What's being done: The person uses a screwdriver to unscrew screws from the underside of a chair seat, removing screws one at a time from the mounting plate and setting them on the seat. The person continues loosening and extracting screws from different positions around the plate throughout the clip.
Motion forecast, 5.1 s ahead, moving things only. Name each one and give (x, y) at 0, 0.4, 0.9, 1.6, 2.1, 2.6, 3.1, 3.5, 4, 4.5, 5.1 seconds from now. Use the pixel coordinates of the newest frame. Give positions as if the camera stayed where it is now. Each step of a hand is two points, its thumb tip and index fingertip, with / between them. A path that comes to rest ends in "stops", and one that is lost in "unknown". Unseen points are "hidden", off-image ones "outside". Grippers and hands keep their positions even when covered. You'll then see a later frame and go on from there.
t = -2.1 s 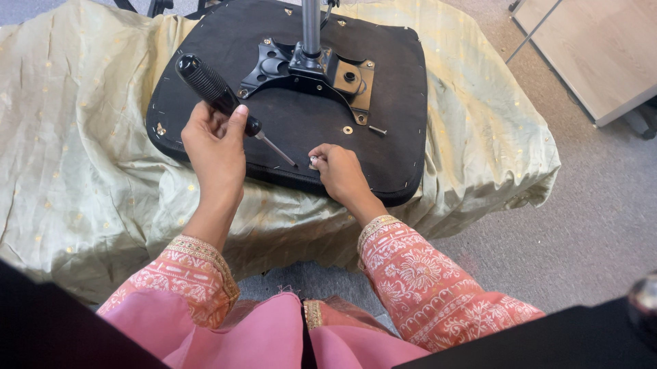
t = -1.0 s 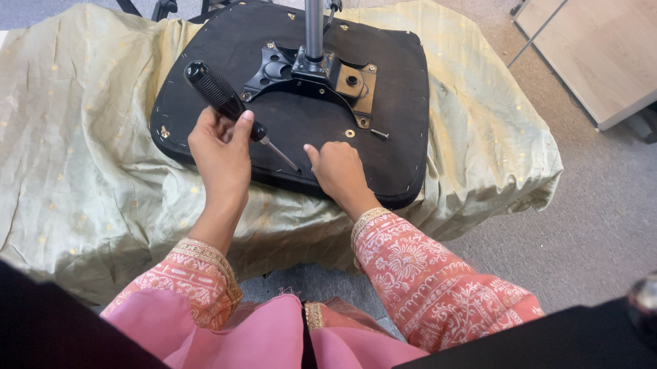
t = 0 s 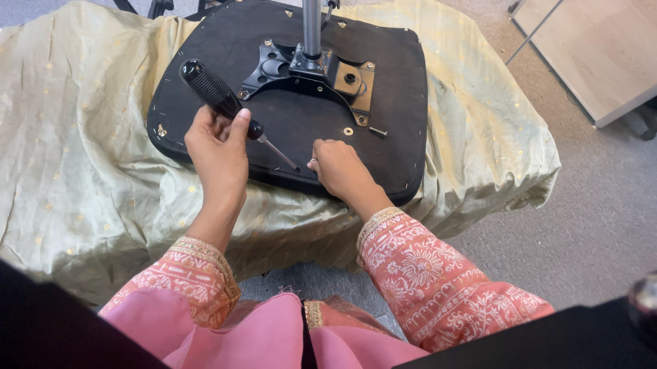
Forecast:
black-handled screwdriver: (229, 107) (238, 102) (297, 85) (303, 89) (302, 90) (303, 90) (304, 92) (311, 93) (309, 87) (309, 92) (316, 94)
left hand: (247, 111)/(241, 107) (255, 108)/(248, 100) (297, 98)/(298, 71) (303, 106)/(302, 74) (303, 107)/(303, 76) (303, 105)/(305, 75) (300, 108)/(304, 79) (310, 112)/(303, 88) (309, 108)/(312, 94) (312, 114)/(305, 105) (317, 119)/(311, 102)
right hand: (309, 162)/(317, 160) (314, 125)/(326, 149) (298, 94)/(303, 39) (304, 95)/(309, 50) (304, 96)/(310, 51) (304, 95)/(311, 53) (302, 98)/(315, 56) (292, 99)/(321, 74) (295, 96)/(305, 33) (281, 99)/(317, 70) (284, 95)/(326, 80)

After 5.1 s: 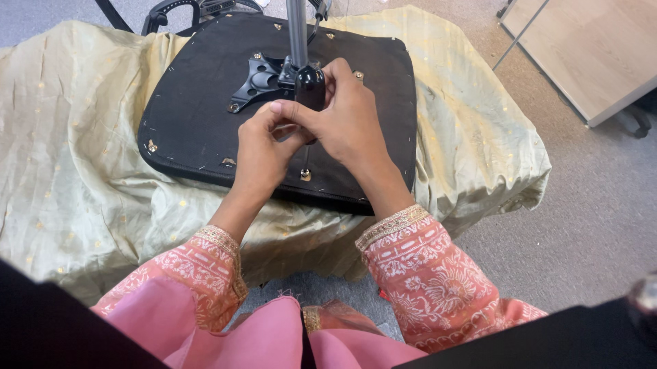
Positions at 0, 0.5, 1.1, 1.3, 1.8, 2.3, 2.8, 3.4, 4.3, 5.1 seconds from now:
black-handled screwdriver: (309, 103) (309, 99) (303, 100) (302, 101) (304, 98) (297, 98) (297, 101) (297, 100) (307, 105) (294, 100)
left hand: (311, 128)/(304, 111) (313, 134)/(305, 107) (311, 135)/(303, 112) (304, 130)/(300, 116) (307, 136)/(299, 117) (302, 132)/(301, 115) (294, 123)/(296, 102) (297, 126)/(297, 104) (304, 132)/(302, 122) (294, 123)/(291, 99)
right hand: (277, 105)/(318, 89) (290, 107)/(310, 71) (285, 107)/(307, 73) (273, 107)/(305, 74) (279, 102)/(313, 73) (278, 108)/(293, 68) (282, 102)/(286, 53) (286, 103)/(288, 57) (278, 116)/(310, 87) (281, 103)/(288, 50)

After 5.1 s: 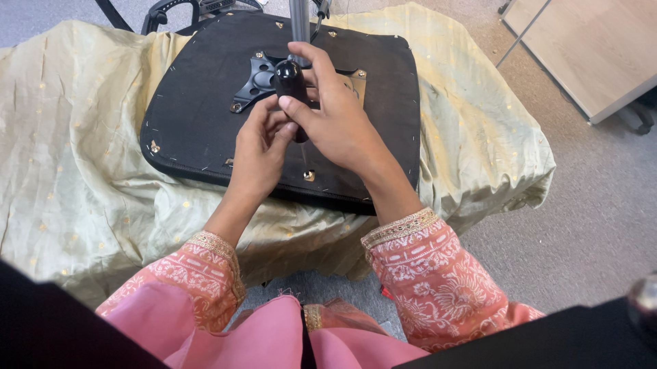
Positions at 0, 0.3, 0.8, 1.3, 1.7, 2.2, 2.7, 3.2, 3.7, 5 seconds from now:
black-handled screwdriver: (294, 99) (303, 103) (304, 103) (298, 105) (307, 102) (307, 104) (305, 100) (304, 103) (308, 104) (302, 107)
left hand: (294, 123)/(291, 98) (312, 135)/(306, 120) (309, 137)/(307, 120) (301, 128)/(302, 106) (305, 133)/(307, 117) (307, 135)/(307, 124) (312, 136)/(311, 114) (300, 125)/(305, 110) (310, 132)/(293, 104) (307, 126)/(306, 105)
right hand: (281, 103)/(288, 49) (278, 110)/(307, 81) (288, 113)/(297, 81) (287, 104)/(289, 63) (277, 101)/(298, 71) (277, 108)/(317, 87) (278, 105)/(310, 79) (295, 104)/(292, 60) (272, 107)/(318, 93) (297, 100)/(284, 66)

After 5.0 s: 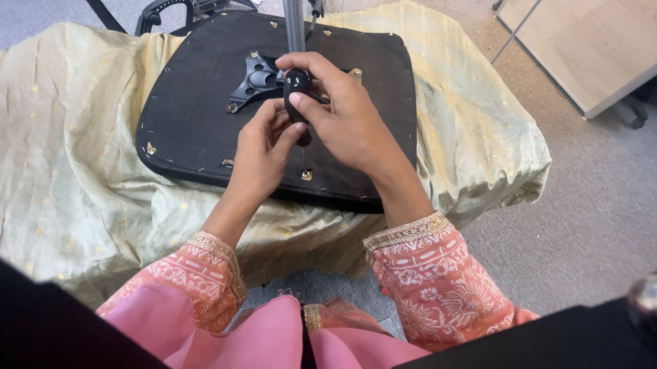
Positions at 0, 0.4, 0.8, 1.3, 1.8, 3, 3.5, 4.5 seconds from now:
black-handled screwdriver: (298, 106) (301, 100) (301, 100) (300, 100) (302, 104) (304, 96) (304, 97) (297, 91)
left hand: (303, 124)/(302, 104) (311, 127)/(305, 107) (298, 122)/(299, 103) (306, 130)/(308, 114) (304, 129)/(301, 121) (304, 122)/(309, 112) (300, 121)/(296, 104) (298, 117)/(296, 97)
right hand: (293, 99)/(279, 64) (276, 103)/(306, 75) (284, 102)/(283, 67) (282, 103)/(291, 68) (281, 107)/(297, 69) (289, 98)/(296, 62) (276, 96)/(308, 72) (283, 97)/(282, 58)

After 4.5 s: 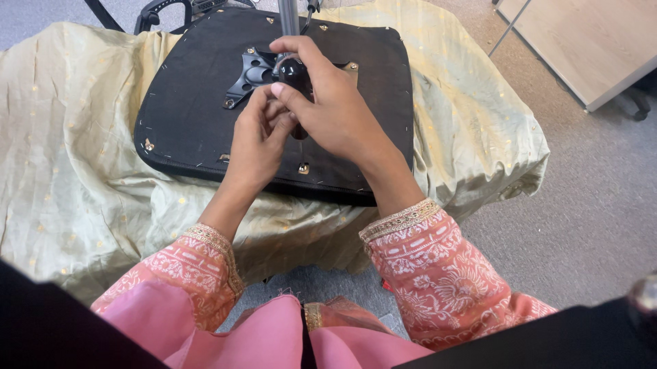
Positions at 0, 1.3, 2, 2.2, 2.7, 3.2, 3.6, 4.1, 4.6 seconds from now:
black-handled screwdriver: (294, 87) (296, 86) (298, 85) (295, 85) (295, 88) (292, 89) (283, 95) (275, 97) (291, 92)
left hand: (296, 113)/(293, 93) (303, 118)/(294, 100) (304, 113)/(298, 91) (303, 113)/(301, 101) (297, 112)/(298, 103) (296, 116)/(296, 108) (294, 119)/(296, 107) (292, 122)/(290, 116) (301, 120)/(305, 117)
right hand: (280, 93)/(278, 54) (266, 87)/(310, 62) (286, 88)/(291, 56) (280, 94)/(299, 62) (273, 93)/(301, 66) (268, 86)/(299, 60) (276, 100)/(255, 64) (267, 102)/(253, 67) (276, 94)/(290, 55)

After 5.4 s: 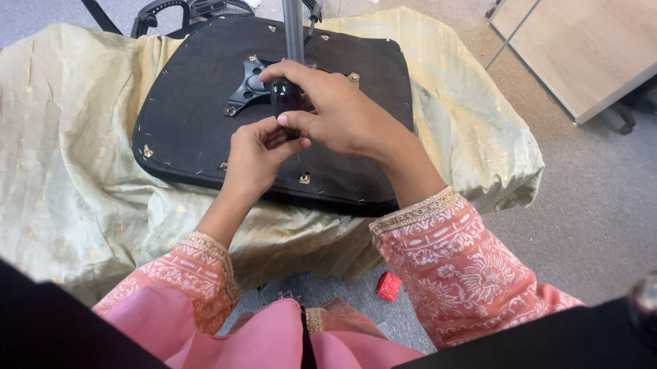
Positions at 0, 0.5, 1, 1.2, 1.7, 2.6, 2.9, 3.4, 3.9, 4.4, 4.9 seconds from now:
black-handled screwdriver: (287, 107) (293, 108) (312, 99) (294, 103) (289, 117) (303, 105) (296, 108) (302, 89) (386, 47) (441, 13) (436, 2)
silver screw: (305, 178) (304, 180) (302, 182) (303, 182) (302, 180) (305, 182) (301, 176) (294, 164) (295, 158) stops
left hand: (303, 141)/(304, 128) (305, 142)/(306, 130) (309, 141)/(310, 133) (300, 145)/(297, 148) (308, 150)/(296, 153) (303, 149)/(296, 154) (293, 148)/(282, 151) (302, 127)/(298, 120) (337, 109)/(331, 98) (351, 115)/(344, 113) (341, 140)/(330, 130)
right hand: (285, 121)/(267, 79) (290, 122)/(277, 88) (288, 103)/(324, 74) (274, 113)/(306, 78) (274, 135)/(255, 101) (290, 110)/(312, 81) (280, 118)/(299, 86) (289, 93)/(309, 54) (370, 44)/(388, 4) (429, 1)/outside outside

